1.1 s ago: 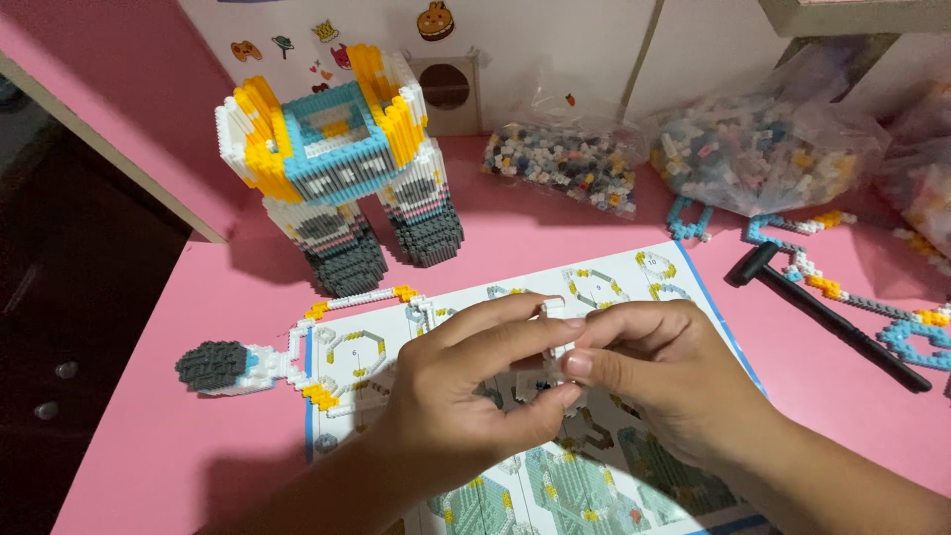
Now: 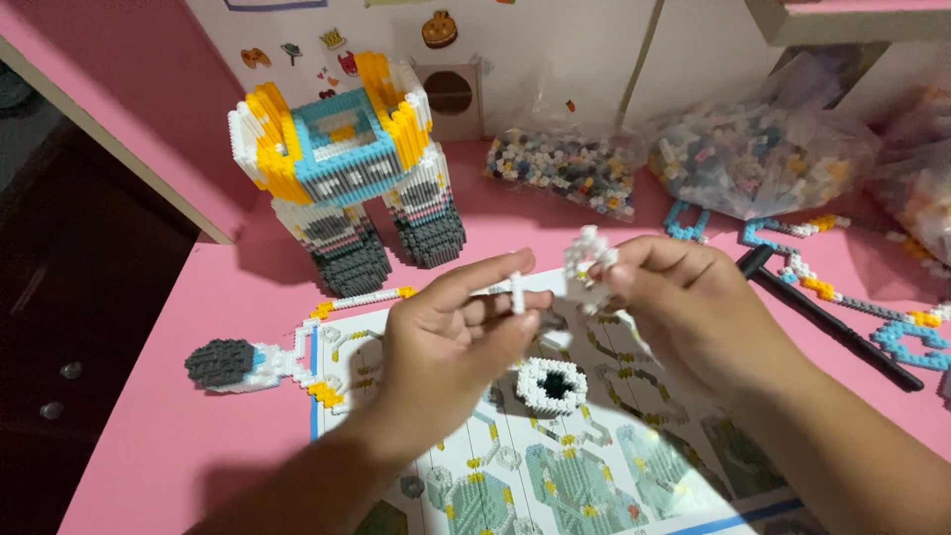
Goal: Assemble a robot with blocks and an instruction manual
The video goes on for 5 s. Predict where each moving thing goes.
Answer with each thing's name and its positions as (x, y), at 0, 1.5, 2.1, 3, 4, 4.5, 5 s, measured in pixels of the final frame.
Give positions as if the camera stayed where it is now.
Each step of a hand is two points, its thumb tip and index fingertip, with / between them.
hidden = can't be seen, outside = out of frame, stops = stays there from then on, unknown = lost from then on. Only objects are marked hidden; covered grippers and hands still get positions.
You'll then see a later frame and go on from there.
white block ring plate: (517, 296) (561, 319) (571, 335) (571, 315) (569, 329) (560, 309) (592, 372)
left hand: (534, 331)/(526, 256) (538, 334)/(535, 274) (555, 337)/(551, 330) (544, 331)/(541, 322) (558, 355)/(544, 343) (534, 337)/(531, 330) (558, 379)/(565, 422)
right hand: (609, 278)/(602, 290) (589, 317)/(592, 323) (574, 337)/(575, 347) (566, 330)/(562, 322) (568, 349)/(561, 331) (587, 344)/(578, 309) (630, 385)/(599, 336)

